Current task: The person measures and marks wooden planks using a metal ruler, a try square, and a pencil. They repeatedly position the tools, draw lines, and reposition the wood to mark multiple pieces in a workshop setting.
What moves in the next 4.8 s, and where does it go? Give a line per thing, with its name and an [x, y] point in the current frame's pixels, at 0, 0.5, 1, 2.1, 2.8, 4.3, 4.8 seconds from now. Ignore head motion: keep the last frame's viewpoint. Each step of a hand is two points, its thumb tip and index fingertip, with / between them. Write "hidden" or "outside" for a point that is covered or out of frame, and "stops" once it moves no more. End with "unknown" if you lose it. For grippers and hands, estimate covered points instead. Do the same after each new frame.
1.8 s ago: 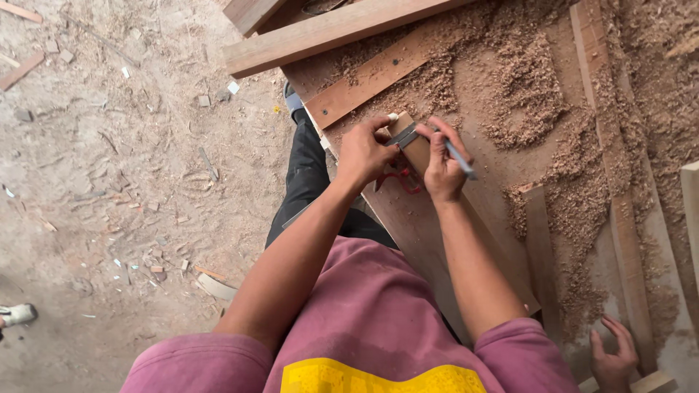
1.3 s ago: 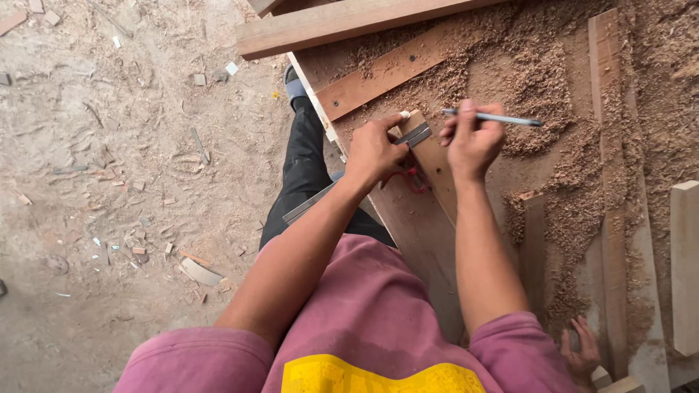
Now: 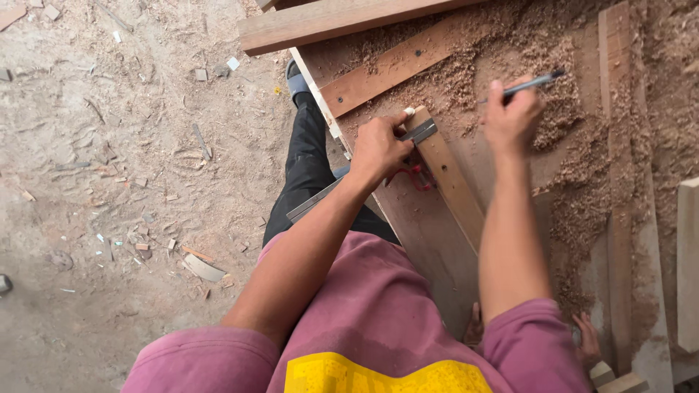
combination square with red head and steel ruler: [398, 156] [353, 208] [349, 212] [327, 0] [306, 14] [374, 120] outside
gray marking pen: [524, 85] [458, 201] [453, 202] [456, 226] [520, 278] [453, 252] [435, 262]
light wooden plank with drilled holes: [464, 205] [461, 211] [461, 214] [458, 238] [517, 285] [664, 251] [664, 251]
long wooden beam: [360, 15] [360, 15] [360, 15] outside outside outside outside
brown wooden plank: [543, 257] [543, 257] [543, 257] [543, 257] hidden [467, 212] [466, 217]
left hand: [407, 141]/[406, 110] [367, 200]/[371, 172] [345, 200]/[346, 195] [388, 39]/outside [367, 13]/outside [408, 154]/[433, 128] outside
right hand: [488, 80]/[489, 99] [439, 193]/[460, 175] [433, 196]/[457, 177] [444, 224]/[469, 211] [531, 275]/[534, 267] [449, 243]/[476, 237] [426, 242]/[449, 249]

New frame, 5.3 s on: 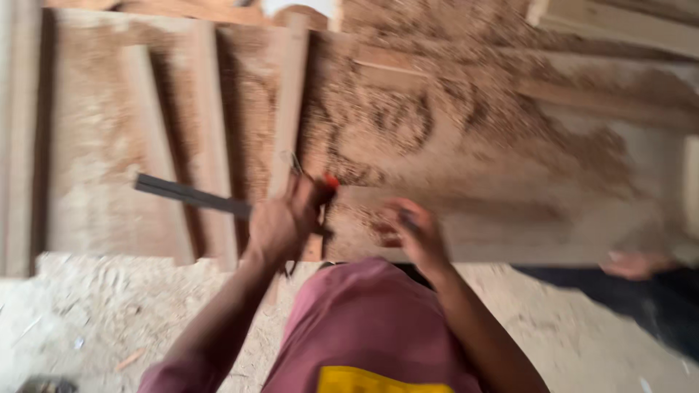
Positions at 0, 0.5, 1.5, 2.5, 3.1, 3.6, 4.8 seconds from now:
combination square with red head and steel ruler: [240, 211] [321, 237] [394, 308] [411, 282] [396, 277] [314, 243] [391, 249]
gray marking pen: [407, 222] [428, 257] [501, 205] [457, 227] [502, 233] [538, 238] [427, 192]
orange tape measure: [325, 187] [389, 269] [431, 279] [454, 259] [465, 267] [524, 260] [434, 215]
brown wooden plank: [450, 204] [450, 204] [450, 204] [450, 204] [450, 204] [440, 203] [438, 196]
left hand: [321, 217]/[308, 187] [390, 296]/[398, 235] [421, 253]/[420, 260] [426, 227]/[420, 226] [421, 227]/[410, 234] [329, 201]/[313, 190] [378, 207]/[374, 209]
right hand: [399, 217]/[390, 210] [407, 248]/[403, 248] [483, 197]/[478, 194] [439, 229]/[438, 226] [445, 245]/[440, 239] [522, 230]/[520, 225] [416, 189]/[419, 182]

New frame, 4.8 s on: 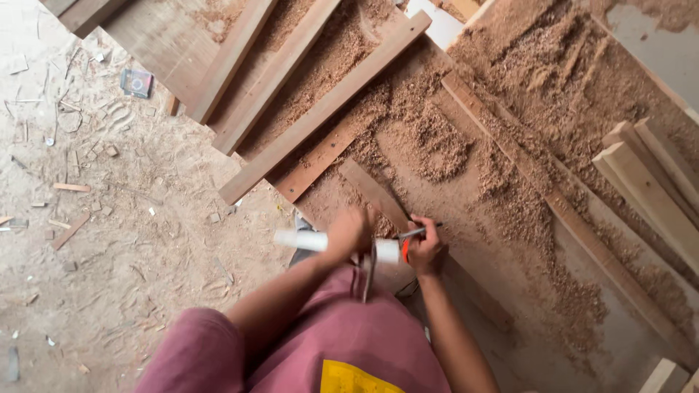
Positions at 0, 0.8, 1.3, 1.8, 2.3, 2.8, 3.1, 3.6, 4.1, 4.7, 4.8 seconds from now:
combination square with red head and steel ruler: [355, 251] [330, 293] [333, 204] [334, 202] [334, 201] [332, 200] [331, 201] [333, 199] [333, 197] [328, 226] [357, 233]
gray marking pen: [418, 230] [418, 236] [417, 229] [413, 229] [421, 233] [421, 235] [421, 234] [423, 233] [421, 232] [448, 279] [481, 331]
orange tape measure: [410, 251] [409, 253] [405, 247] [404, 248] [408, 250] [407, 250] [407, 250] [408, 250] [408, 248] [430, 287] [457, 327]
left hand: [372, 210]/[367, 212] [326, 291]/[343, 267] [352, 201]/[335, 173] [355, 195]/[350, 179] [355, 194]/[351, 178] [354, 190]/[350, 176] [355, 191]/[349, 176] [355, 188]/[351, 173] [355, 187]/[349, 172] [360, 225]/[362, 215] [382, 256]/[387, 245]
right hand: [412, 220]/[418, 218] [413, 223]/[419, 220] [411, 218]/[417, 218] [406, 218]/[413, 215] [412, 220]/[416, 221] [411, 220]/[416, 222] [411, 220]/[415, 222] [412, 218]/[415, 217] [412, 218]/[415, 220] [452, 261]/[445, 263] [493, 314]/[486, 312]

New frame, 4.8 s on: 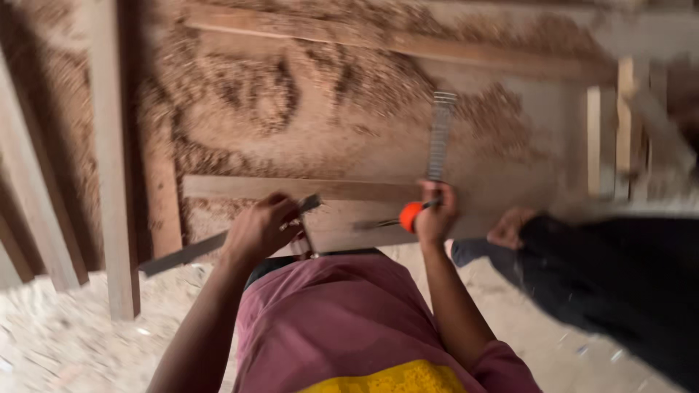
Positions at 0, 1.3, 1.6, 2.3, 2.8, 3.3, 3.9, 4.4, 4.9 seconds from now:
combination square with red head and steel ruler: [262, 227] [413, 150] [410, 151] [413, 160] [417, 153] [412, 133] [316, 61] stops
gray marking pen: [433, 202] [420, 233] [417, 235] [418, 233] [425, 240] hidden hidden hidden [381, 204]
orange tape measure: [413, 216] [399, 235] [396, 235] [398, 232] [402, 241] [353, 271] [337, 229] [281, 272] [188, 228]
left hand: [299, 226]/[296, 213] [400, 192]/[422, 191] [398, 192]/[417, 196] [408, 189]/[422, 196] [409, 178]/[429, 195] [411, 158]/[423, 162] [360, 136]/[374, 114] [302, 257]/[301, 259] [227, 204]/[207, 217]
right hand: [431, 180]/[426, 182] [429, 215]/[424, 215] [427, 218]/[421, 219] [428, 216]/[426, 216] [436, 223]/[433, 223] [388, 252]/[384, 249] [369, 229]/[363, 225] [428, 235]/[420, 231] [378, 192]/[369, 207]

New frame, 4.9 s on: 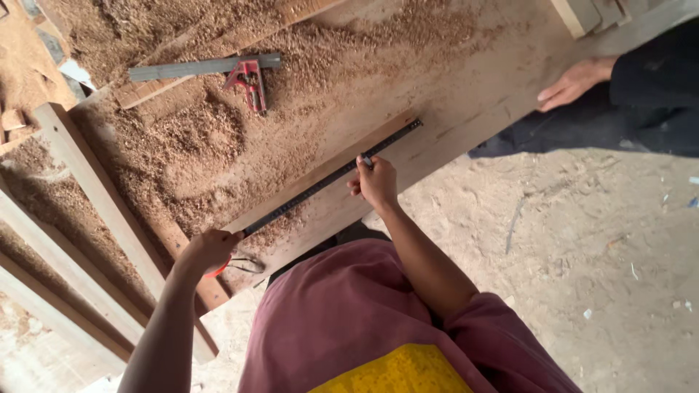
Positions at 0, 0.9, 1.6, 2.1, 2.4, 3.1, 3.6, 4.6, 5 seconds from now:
gray marking pen: [367, 162] [425, 125] [427, 125] [443, 109] [448, 104] [469, 92] [465, 62] [299, 196] [453, 60]
orange tape measure: [216, 265] [219, 242] [204, 247] [195, 273] [199, 274] [234, 261] [257, 246] [268, 242] [254, 253]
brown wooden plank: [315, 178] [315, 178] [315, 178] [315, 178] [315, 178] [336, 168] [346, 154] stops
left hand: [242, 232]/[235, 250] [243, 219]/[241, 229] [233, 225]/[223, 242] [210, 248]/[215, 249] [223, 249]/[222, 250] [252, 237]/[251, 246] [270, 223]/[269, 231] [270, 229]/[271, 233] [274, 233]/[276, 234]
right hand: [357, 153]/[358, 170] [409, 103]/[418, 94] [406, 113]/[422, 115] [417, 105]/[433, 106] [420, 103]/[435, 104] [444, 90]/[456, 83] [448, 57]/[458, 42] [275, 204]/[272, 196] [427, 54]/[442, 31]

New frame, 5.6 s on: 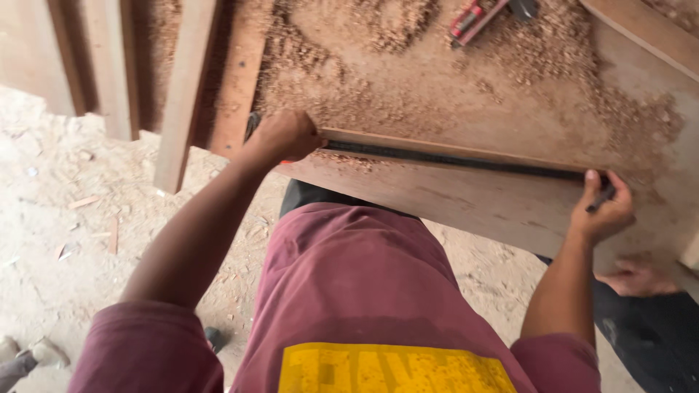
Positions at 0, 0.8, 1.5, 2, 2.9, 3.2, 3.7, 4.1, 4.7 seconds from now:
gray marking pen: [601, 198] [596, 196] [387, 129] [387, 126] [386, 126] [386, 125] [381, 155] stops
orange tape measure: [288, 153] [295, 141] [300, 139] [310, 140] [309, 141] [310, 142] stops
right hand: [595, 168]/[612, 168] [590, 168]/[613, 168] [357, 129]/[360, 123] [354, 126]/[364, 131] [351, 128]/[362, 134] [353, 125]/[364, 132] [348, 152]/[361, 147] stops

